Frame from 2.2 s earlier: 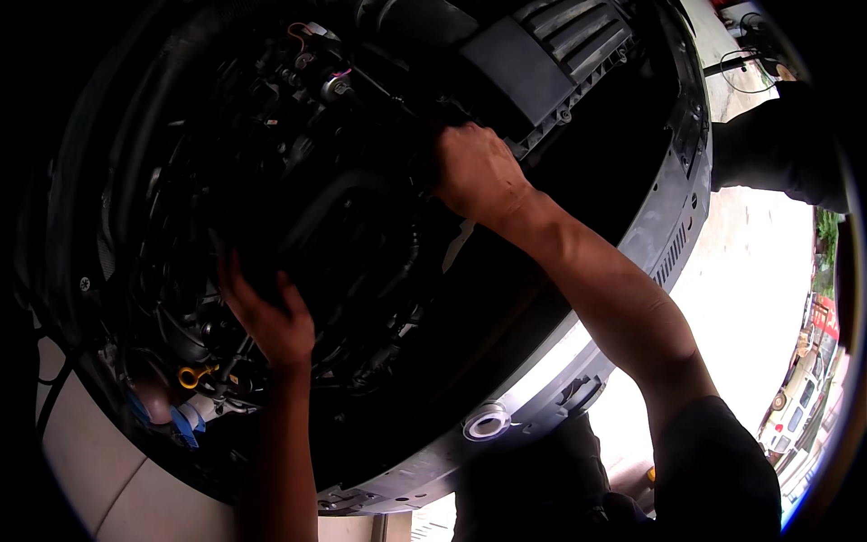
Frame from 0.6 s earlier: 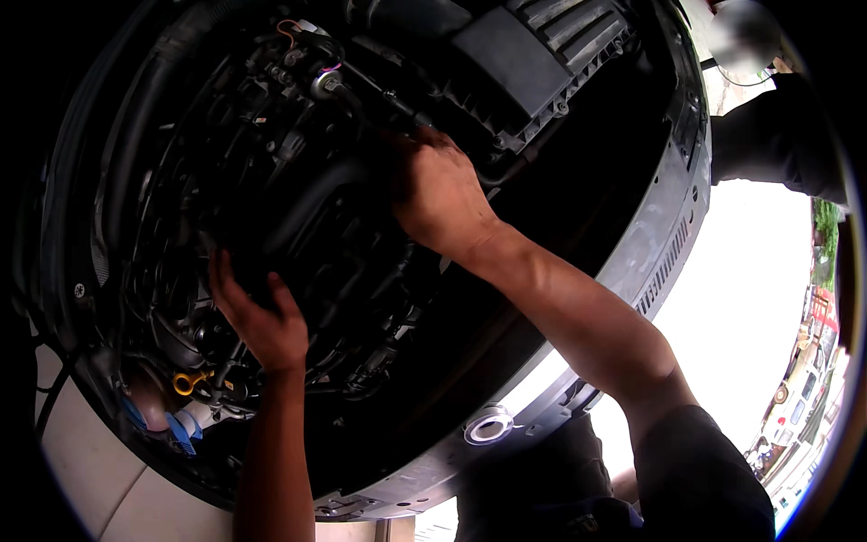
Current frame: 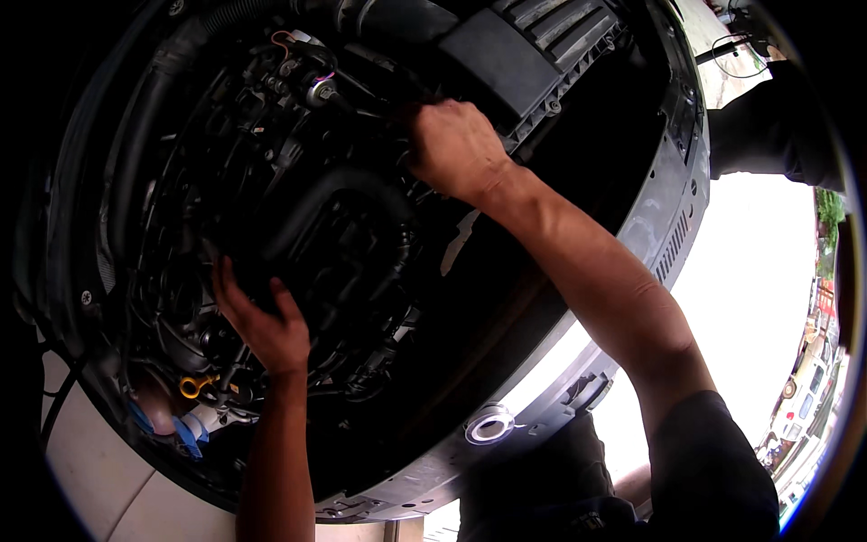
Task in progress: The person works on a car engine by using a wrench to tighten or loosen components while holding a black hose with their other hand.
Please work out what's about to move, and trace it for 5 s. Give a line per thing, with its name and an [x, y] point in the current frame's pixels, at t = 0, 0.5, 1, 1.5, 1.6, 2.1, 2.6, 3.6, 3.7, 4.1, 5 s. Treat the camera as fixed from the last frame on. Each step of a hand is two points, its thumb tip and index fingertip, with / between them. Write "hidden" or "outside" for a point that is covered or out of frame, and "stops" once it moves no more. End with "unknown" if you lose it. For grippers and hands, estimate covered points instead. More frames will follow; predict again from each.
metal wrench: [401, 121] [400, 145] [366, 139] [410, 142] [419, 140] [393, 134] [399, 122] [420, 139] [407, 145] [378, 139] [393, 115]
right hand: [414, 154]/[408, 140] [405, 158]/[394, 162] [361, 162]/[375, 163] [410, 157]/[414, 149] [427, 168]/[424, 154] [410, 164]/[392, 139] [421, 158]/[419, 151] [435, 161]/[438, 161] [424, 155]/[425, 158] [386, 147]/[389, 150] [403, 118]/[406, 124]

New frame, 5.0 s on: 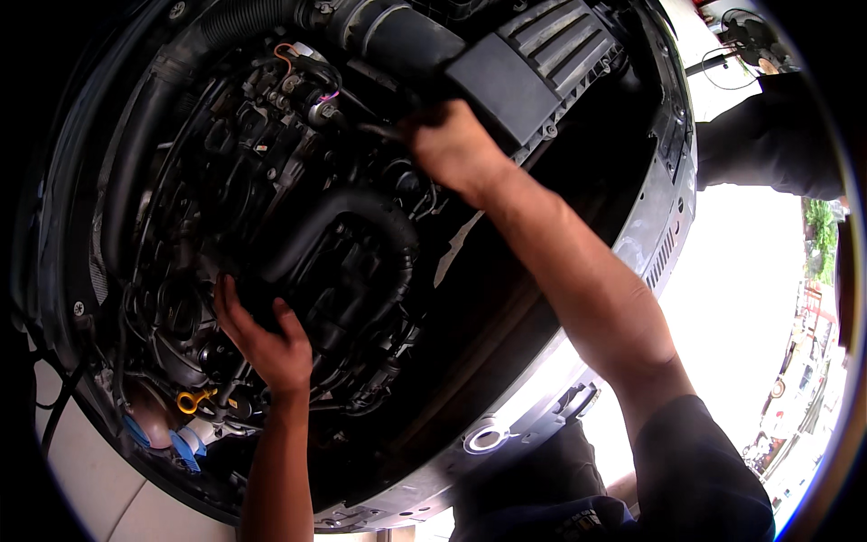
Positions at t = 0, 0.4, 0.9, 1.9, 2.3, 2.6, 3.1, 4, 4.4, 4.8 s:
metal wrench: [397, 134] [417, 163] [388, 154] [390, 157] [412, 133] [414, 159] [372, 165] [367, 163] [372, 165] [377, 159]
right hand: [407, 138]/[408, 144] [428, 198]/[420, 177] [410, 197]/[390, 152] [403, 163]/[391, 160] [428, 134]/[417, 132] [430, 175]/[421, 165] [386, 202]/[377, 176] [365, 183]/[357, 175] [373, 184]/[367, 173] [382, 175]/[395, 171]

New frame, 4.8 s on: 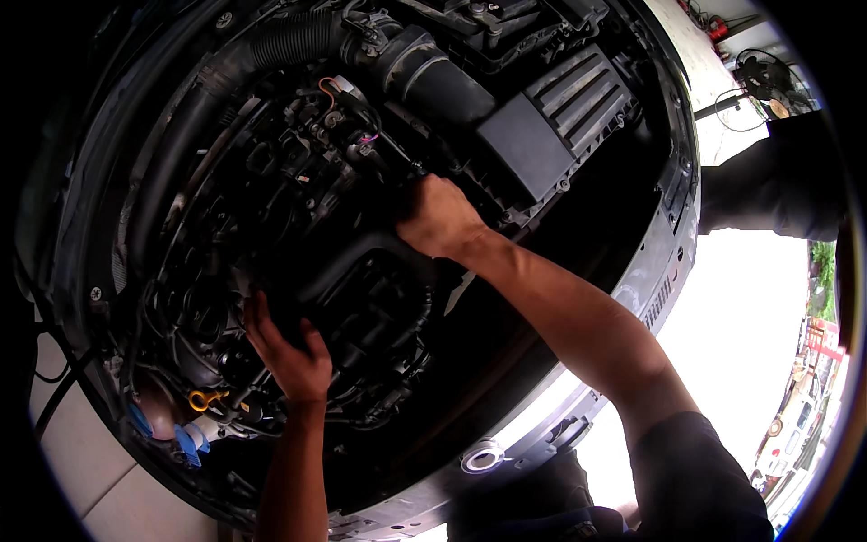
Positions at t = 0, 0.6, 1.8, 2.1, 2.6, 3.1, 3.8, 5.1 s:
metal wrench: [402, 198] [431, 217] [408, 208] [418, 209] [419, 221] [418, 222] [426, 218] [405, 176]
left hand: [301, 319]/[258, 289] [301, 318]/[259, 289] [314, 311]/[285, 281] [429, 257]/[399, 227] [438, 252]/[429, 232] [430, 248]/[421, 225] [443, 241]/[434, 224] [386, 246]/[377, 213]
right hand: [406, 214]/[417, 210] [437, 224]/[432, 241] [399, 211]/[405, 220] [405, 197]/[403, 206] [395, 201]/[391, 202] [394, 197]/[394, 209] [398, 191]/[395, 202] [434, 196]/[434, 186]

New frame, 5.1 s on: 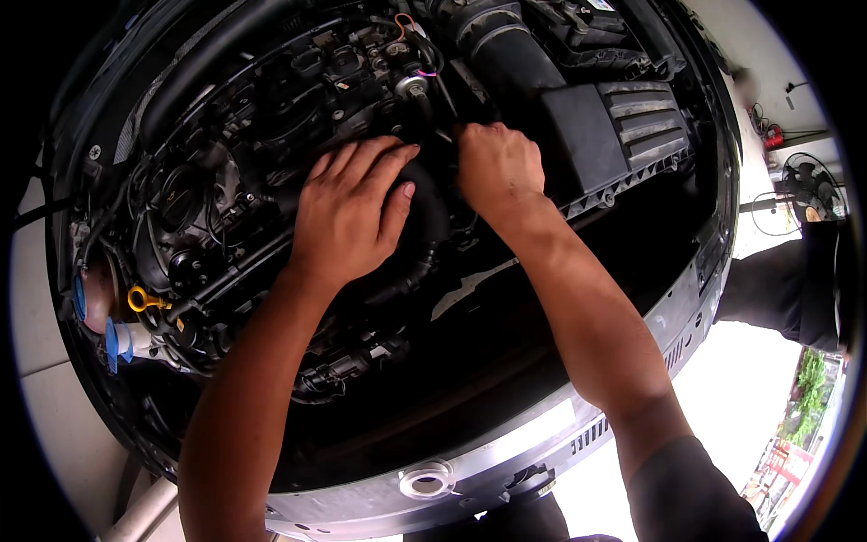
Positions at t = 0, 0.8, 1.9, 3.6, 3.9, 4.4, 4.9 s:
metal wrench: [450, 140] [447, 171] [450, 181] [439, 180] [441, 160] [459, 168] [444, 143]
left hand: [406, 189]/[410, 152] [349, 249]/[377, 204] unknown
right hand: [473, 170]/[476, 161] [435, 158]/[433, 160] [443, 157]/[433, 158] [433, 158]/[423, 154] [437, 159]/[428, 160] [477, 180]/[464, 158] [460, 174]/[453, 173]

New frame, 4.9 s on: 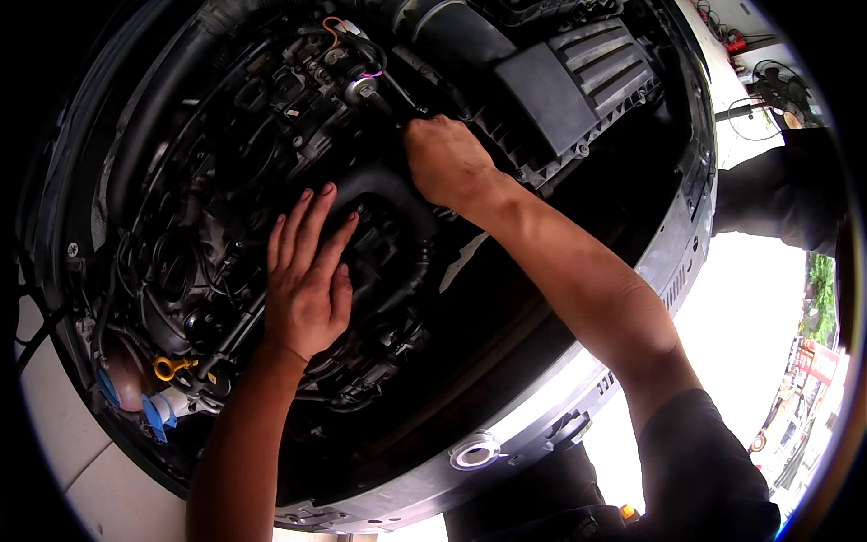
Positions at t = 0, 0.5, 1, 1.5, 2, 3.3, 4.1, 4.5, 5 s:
metal wrench: [404, 131] [425, 141] [433, 151] [397, 151] [382, 133] [446, 150] [405, 162] [430, 136] [419, 135]
right hand: [427, 158]/[420, 158] [444, 153]/[451, 149] [452, 172]/[437, 151] [412, 175]/[404, 140] [375, 161]/[404, 130] [454, 164]/[449, 168] [403, 154]/[412, 159] [440, 155]/[423, 151] [446, 169]/[418, 138]

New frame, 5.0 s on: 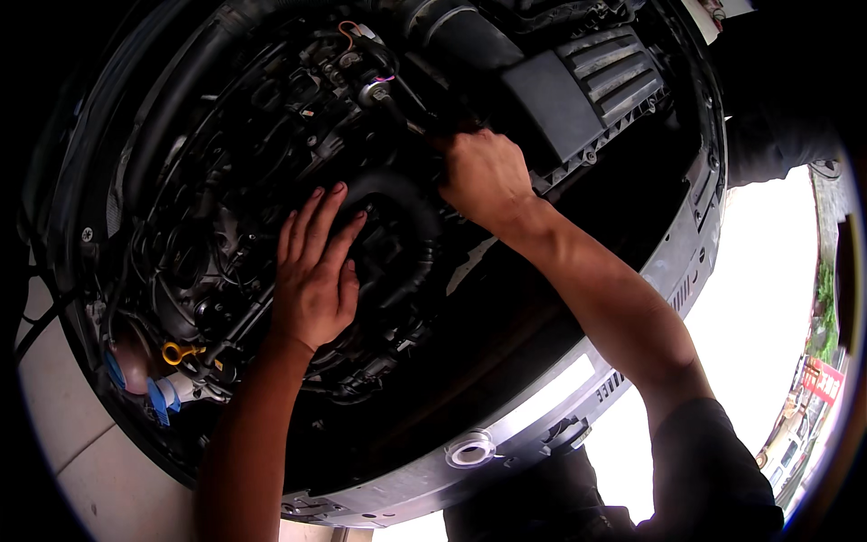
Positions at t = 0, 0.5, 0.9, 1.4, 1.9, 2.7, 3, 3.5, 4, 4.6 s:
metal wrench: [431, 138] [437, 135] [459, 147] [431, 170] [417, 158] [409, 153] [399, 143] [405, 147] [455, 158] [443, 142]
right hand: [456, 172]/[429, 141] [452, 166]/[437, 141] [473, 162]/[461, 155] [419, 162]/[413, 176] [418, 151]/[421, 163] [412, 173]/[417, 174] [397, 155]/[405, 153] [407, 169]/[417, 151] [461, 171]/[460, 163] [461, 169]/[461, 174]

